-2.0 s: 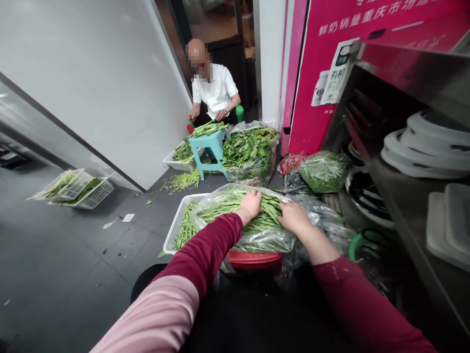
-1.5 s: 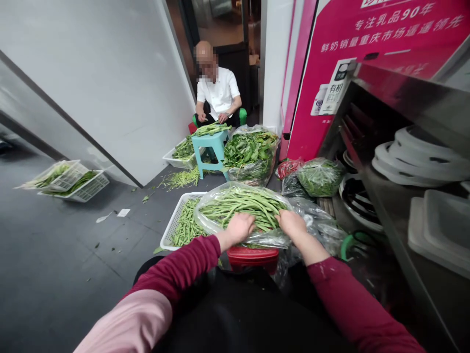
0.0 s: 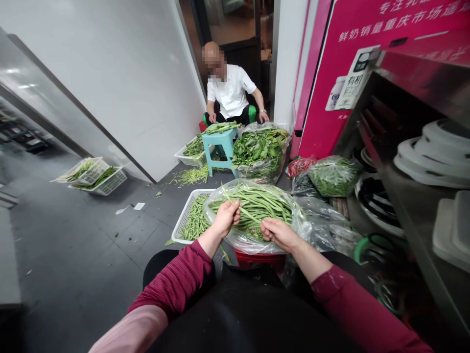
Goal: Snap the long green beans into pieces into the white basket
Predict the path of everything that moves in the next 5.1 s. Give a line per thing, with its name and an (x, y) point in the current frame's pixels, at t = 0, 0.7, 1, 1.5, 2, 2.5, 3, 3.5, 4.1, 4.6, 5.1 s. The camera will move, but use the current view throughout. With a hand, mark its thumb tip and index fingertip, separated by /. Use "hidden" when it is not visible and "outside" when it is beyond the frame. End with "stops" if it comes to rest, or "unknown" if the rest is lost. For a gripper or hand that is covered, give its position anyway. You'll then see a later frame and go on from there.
bunch of green beans: (253, 221) (250, 222) (262, 229) (264, 236) (287, 208) (280, 209) (277, 221) (273, 221) (270, 227) (276, 228) (273, 236)
left hand: (241, 202)/(241, 207) (254, 216)/(252, 215) (250, 205)/(249, 210) (256, 222)/(258, 230) (253, 226)/(256, 223) (263, 230)/(266, 236) (271, 236)/(274, 242) (249, 201)/(251, 197) (262, 211)/(261, 213) (247, 200)/(245, 207) (258, 219)/(256, 224)
right hand: (261, 222)/(265, 232) (254, 224)/(252, 230) (256, 223)/(260, 228) (259, 219)/(258, 226) (277, 209)/(278, 212) (271, 210)/(275, 214) (269, 209)/(275, 213) (266, 215)/(264, 219) (263, 215)/(263, 222) (266, 216)/(268, 222) (259, 225)/(261, 229)

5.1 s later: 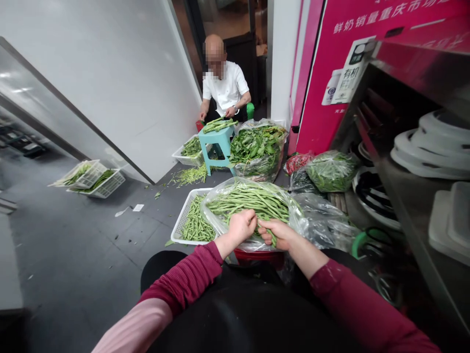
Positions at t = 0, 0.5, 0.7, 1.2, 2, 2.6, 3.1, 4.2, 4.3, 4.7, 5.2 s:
bunch of green beans: (269, 234) (281, 210) (285, 209) (276, 218) (269, 225) (266, 231) (272, 231) (289, 213) (287, 211) (275, 212) (274, 219)
left hand: (255, 217)/(253, 222) (257, 231)/(259, 228) (262, 229)/(264, 233) (270, 228)/(272, 234) (239, 192)/(245, 200) (259, 211)/(256, 202) (240, 192)/(239, 197) (252, 233)/(260, 230) (255, 234)/(262, 226) (260, 234)/(262, 239) (268, 224)/(269, 229)
right hand: (255, 223)/(258, 227) (276, 212)/(278, 210) (273, 203)/(278, 208) (270, 206)/(271, 211) (264, 219)/(262, 223) (258, 219)/(257, 226) (260, 222)/(258, 227) (277, 208)/(279, 205) (278, 206)/(280, 204) (266, 211)/(267, 210) (267, 209)/(269, 212)

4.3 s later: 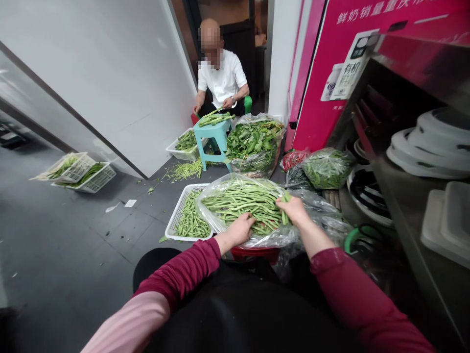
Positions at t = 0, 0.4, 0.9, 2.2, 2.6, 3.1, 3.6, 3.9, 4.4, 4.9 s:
bunch of green beans: (283, 208) (271, 209) (271, 216) (262, 223) (261, 226) (264, 231) (260, 230) (265, 235) (269, 227) (273, 219)
left hand: (250, 230)/(257, 223) (256, 231)/(257, 236) (264, 222)/(265, 227) (253, 205)/(255, 207) (259, 218)/(258, 210) (242, 191)/(244, 196) (253, 213)/(249, 217) (253, 221)/(252, 221) (248, 196)/(250, 196) (255, 204)/(258, 201)
right hand: (274, 203)/(276, 200) (262, 207)/(263, 206) (263, 206)/(266, 209) (257, 217)/(258, 218) (256, 215)/(254, 216) (254, 220)/(253, 222) (253, 215)/(251, 219) (255, 224)/(254, 222) unknown

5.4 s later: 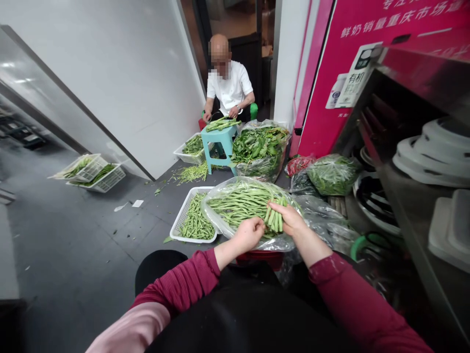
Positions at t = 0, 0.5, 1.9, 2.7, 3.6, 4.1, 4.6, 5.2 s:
bunch of green beans: (274, 218) (275, 223) (280, 217) (267, 225) (259, 235) (230, 212) hidden hidden
left hand: (263, 226)/(264, 231) (253, 197)/(257, 201) (257, 202)/(252, 208) (258, 219)/(255, 225) (250, 219)/(251, 220) (243, 233)/(244, 233) (235, 239)/(235, 239) (233, 205)/(237, 204)
right hand: (268, 205)/(267, 202) (267, 215)/(264, 214) (272, 206)/(272, 208) (263, 229)/(260, 226) (253, 235)/(253, 231) (224, 200)/(225, 198) unknown

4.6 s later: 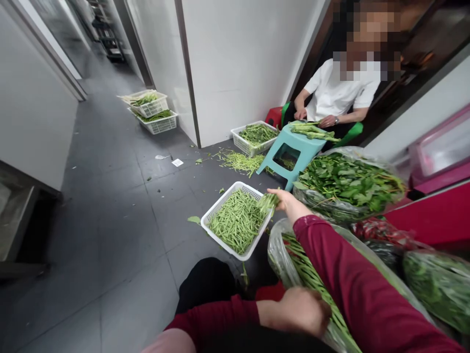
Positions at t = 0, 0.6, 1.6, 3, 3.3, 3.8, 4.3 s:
left hand: (327, 322)/(321, 317) (327, 258)/(326, 256) outside outside (386, 298)/(364, 299) (417, 337)/(408, 328) outside

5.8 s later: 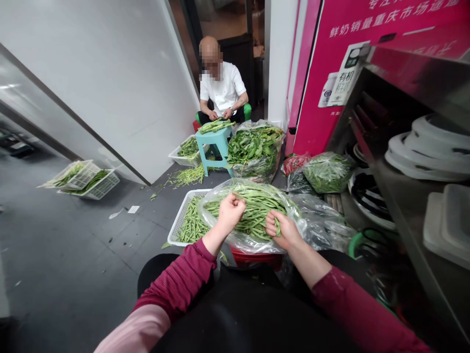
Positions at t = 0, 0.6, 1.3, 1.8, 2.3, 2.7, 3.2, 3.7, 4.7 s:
bunch of green beans: (276, 225) (266, 232) (271, 245) (279, 223) (264, 225) (267, 217) (270, 223) (276, 225) (274, 230)
left hand: (246, 201)/(242, 204) (251, 213)/(251, 211) (259, 236)/(259, 239) (250, 207)/(252, 206) (257, 233)/(260, 229) (260, 232)/(258, 240) (253, 196)/(255, 194) (261, 214)/(258, 218) (253, 213)/(254, 202)
right hand: (270, 210)/(273, 219) (257, 223)/(260, 233) (255, 227)/(260, 233) (270, 208)/(274, 212) (257, 214)/(258, 219) (259, 212)/(264, 218) (263, 219)/(260, 221) (267, 210)/(270, 219) (265, 217)/(268, 220)

